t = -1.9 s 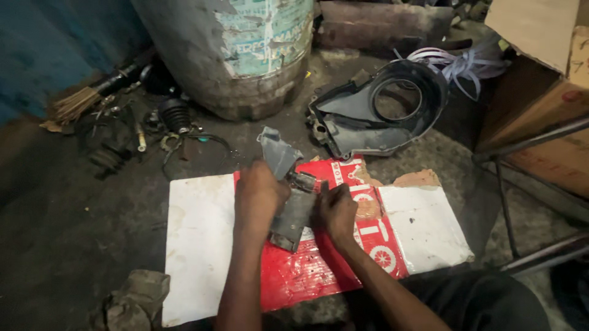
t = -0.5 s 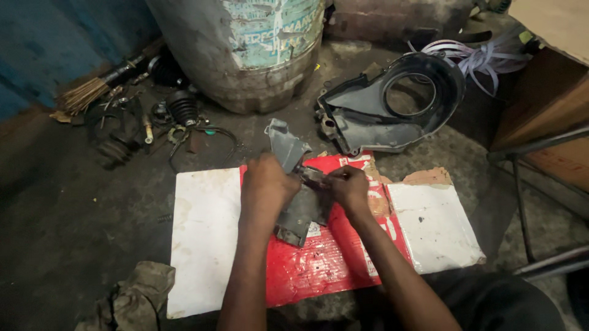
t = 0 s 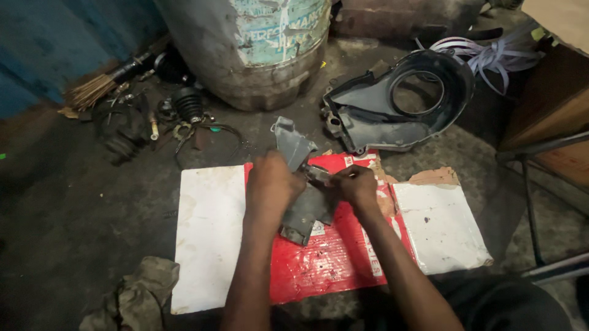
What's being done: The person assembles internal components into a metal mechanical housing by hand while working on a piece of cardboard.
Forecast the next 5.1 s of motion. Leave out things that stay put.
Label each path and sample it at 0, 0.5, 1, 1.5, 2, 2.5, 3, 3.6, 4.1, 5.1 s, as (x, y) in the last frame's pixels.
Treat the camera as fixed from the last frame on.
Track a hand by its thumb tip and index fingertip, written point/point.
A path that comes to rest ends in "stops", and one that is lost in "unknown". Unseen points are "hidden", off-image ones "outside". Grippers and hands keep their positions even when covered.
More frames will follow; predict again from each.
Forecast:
grey metal housing: (299, 182) (299, 182) (301, 183) (304, 182) (301, 177) (302, 203) (298, 182) stops
small flat metal blade: (326, 181) (327, 179) (318, 187) (329, 175) (354, 166) (337, 176) (331, 179) (325, 189) (322, 180) hidden
left hand: (296, 174)/(282, 166) (294, 175)/(281, 167) (297, 178)/(281, 168) (314, 173)/(303, 160) (300, 163)/(288, 138) (298, 173)/(286, 156) (290, 152)/(276, 148) (286, 141)/(285, 153) (296, 147)/(288, 156) (295, 150)/(287, 157)
right hand: (333, 183)/(337, 182) (337, 179)/(341, 181) (329, 181)/(329, 182) (330, 173)/(339, 176) (354, 165)/(359, 161) (337, 176)/(335, 175) (335, 177)/(339, 170) (333, 181)/(328, 180) (333, 168)/(327, 179) (320, 185)/(314, 168)

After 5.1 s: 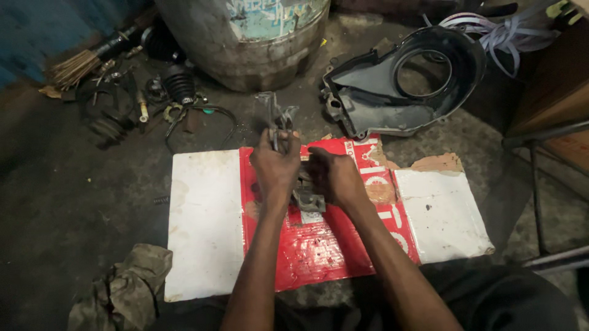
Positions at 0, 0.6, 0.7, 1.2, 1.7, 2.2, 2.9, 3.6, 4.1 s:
small flat metal blade: hidden (328, 161) (335, 160) (328, 168) (316, 178) (315, 180) (304, 173) (313, 171) (329, 179)
right hand: (319, 171)/(313, 153) (332, 164)/(332, 161) (336, 161)/(335, 162) (334, 157)/(336, 161) (332, 167)/(336, 172) (325, 174)/(318, 177) (315, 166)/(315, 167) (323, 170)/(325, 173) (337, 174)/(342, 174)

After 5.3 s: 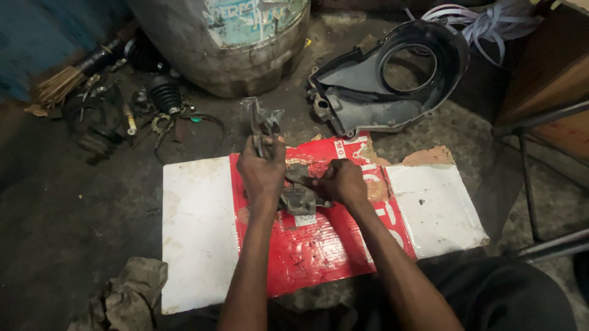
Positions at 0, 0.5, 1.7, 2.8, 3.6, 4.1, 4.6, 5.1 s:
small flat metal blade: (306, 182) (306, 185) (308, 183) (316, 182) (312, 192) (313, 187) (316, 186) (329, 173)
left hand: (278, 138)/(272, 146) (279, 138)/(273, 148) (279, 143)/(274, 149) (280, 143)/(274, 151) (280, 144)/(277, 151) (283, 142)/(275, 151) (283, 142)/(276, 151) (277, 142)/(273, 160)
right hand: (313, 182)/(327, 180) (306, 186)/(323, 182) (316, 178)/(321, 180) (325, 186)/(327, 183) (320, 190)/(321, 197) (313, 188)/(328, 199) (315, 187)/(332, 197) (342, 172)/(343, 170)

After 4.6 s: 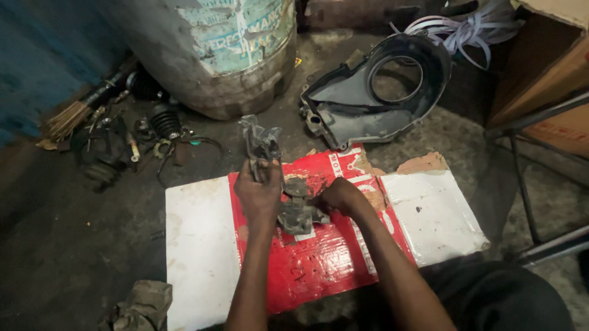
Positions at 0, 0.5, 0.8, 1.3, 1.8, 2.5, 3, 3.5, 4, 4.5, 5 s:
grey metal housing: (282, 185) (281, 177) (282, 168) (280, 174) (279, 174) (281, 172) (280, 176) (279, 175) (277, 175) (280, 178) (276, 175)
small flat metal blade: (314, 200) (325, 187) (329, 174) (324, 199) (318, 191) (325, 197) (319, 194) (330, 183) (329, 181) (323, 168) (323, 187)
left hand: (275, 161)/(269, 171) (268, 163)/(267, 180) (272, 167)/(269, 178) (263, 161)/(271, 176) (268, 165)/(272, 178) (266, 165)/(271, 180) (267, 169)/(274, 186) (267, 169)/(271, 187) (264, 170)/(269, 183) (270, 186)/(268, 198) (264, 179)/(268, 191)
right hand: (312, 202)/(330, 211) (337, 185)/(338, 183) (334, 172)/(337, 168) (327, 203)/(329, 197) (322, 194)/(321, 188) (324, 202)/(324, 200) (321, 197)/(321, 193) (331, 183)/(332, 178) (329, 185)/(336, 187) (323, 177)/(323, 171) (322, 194)/(322, 194)

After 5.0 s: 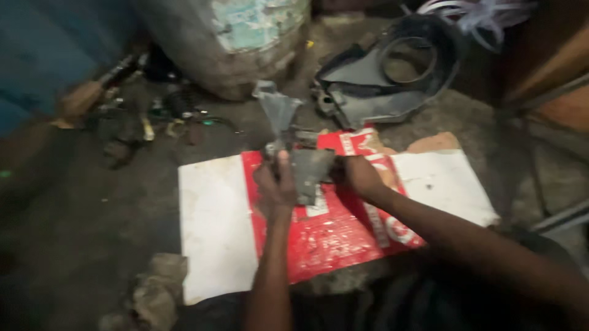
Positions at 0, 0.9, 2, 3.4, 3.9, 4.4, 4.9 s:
small flat metal blade: (337, 165) (348, 154) (348, 157) (343, 151) (339, 151) (340, 146) (333, 156)
left hand: (283, 153)/(285, 166) (294, 155)/(291, 167) stops
right hand: (336, 172)/(336, 172) (343, 165)/(350, 160) (344, 154)/(353, 167) (341, 160)/(346, 156) (341, 159)/(342, 161) (340, 155)/(347, 156) (338, 166)/(341, 165)

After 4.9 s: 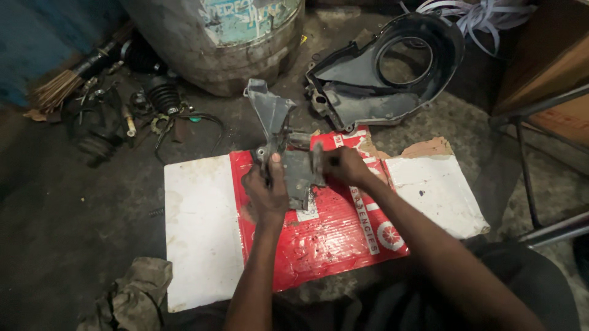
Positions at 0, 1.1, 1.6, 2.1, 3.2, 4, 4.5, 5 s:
grey metal housing: (288, 153) (286, 153) (300, 156) (299, 156) (296, 153) (295, 149) (293, 151) (286, 176)
small flat metal blade: (318, 159) (331, 145) (344, 152) (337, 149) (331, 166) (329, 160) (322, 163) (321, 178)
left hand: (276, 156)/(277, 173) (281, 155)/(284, 166) (301, 160)/(303, 171) (300, 159)/(302, 172) (290, 156)/(291, 172) (292, 152)/(292, 170) (287, 144)/(292, 159) (261, 125)/(269, 142)
right hand: (322, 169)/(325, 169) (324, 155)/(331, 143) (338, 153)/(347, 151) (335, 147)/(344, 143) (335, 176)/(328, 164) (329, 164)/(339, 166) (324, 165)/(331, 168) (326, 177)/(331, 175)

